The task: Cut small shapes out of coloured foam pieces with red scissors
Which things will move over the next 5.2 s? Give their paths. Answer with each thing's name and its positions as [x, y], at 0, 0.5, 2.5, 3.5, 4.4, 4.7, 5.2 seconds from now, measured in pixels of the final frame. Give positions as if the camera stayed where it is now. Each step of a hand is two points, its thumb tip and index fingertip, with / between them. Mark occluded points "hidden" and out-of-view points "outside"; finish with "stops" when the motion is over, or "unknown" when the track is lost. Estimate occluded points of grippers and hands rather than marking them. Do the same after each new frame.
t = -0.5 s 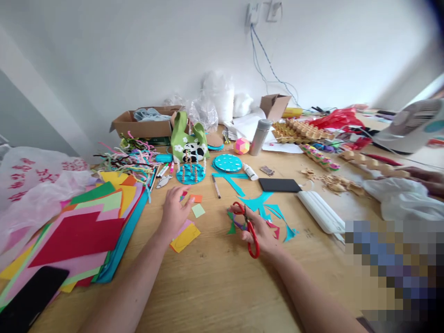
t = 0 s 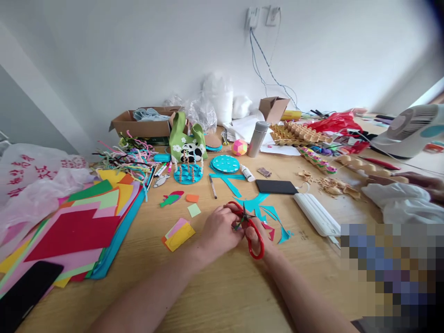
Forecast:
red-handled scissors: [248, 227] [257, 224] [257, 216] [254, 219] [245, 211] [224, 220] [219, 226]
small yellow foam rectangle: [180, 237] [180, 237] [180, 237] [184, 234] [183, 217] [200, 219] [200, 215]
left hand: [244, 228]/[242, 229] [235, 228]/[237, 232] [179, 227]/[179, 224] [180, 239]/[179, 233] [185, 214]/[178, 213] [199, 216]/[192, 218] [205, 224]/[204, 224]
right hand: [250, 229]/[227, 206] [262, 225]/[236, 205] [255, 214]/[240, 204] [249, 219]/[235, 207] [227, 206]/[230, 202] [207, 214]/[213, 210] [201, 224]/[206, 224]

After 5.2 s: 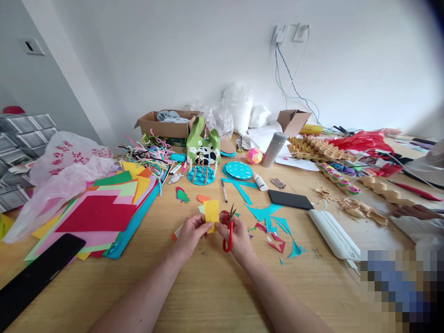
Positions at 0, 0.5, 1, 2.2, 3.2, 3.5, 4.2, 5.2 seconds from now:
red-handled scissors: [229, 228] [224, 234] [219, 238] stops
small yellow foam rectangle: [212, 214] [197, 210] stops
left hand: [216, 223]/[213, 224] [207, 216]/[207, 216] [206, 216]/[205, 217] [208, 218]/[206, 219] [208, 218]/[206, 219] [208, 218]/[206, 217] [208, 217]/[206, 217] [209, 219]/[205, 222]
right hand: [212, 223]/[217, 223] [212, 220]/[211, 239] [204, 230]/[212, 251] stops

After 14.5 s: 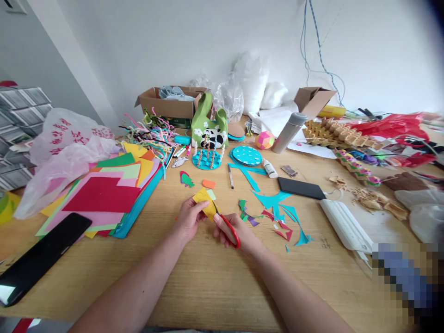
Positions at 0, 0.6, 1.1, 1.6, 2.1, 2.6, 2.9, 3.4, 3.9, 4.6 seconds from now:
left hand: [212, 202]/[207, 203] [155, 278]/[156, 285] unknown

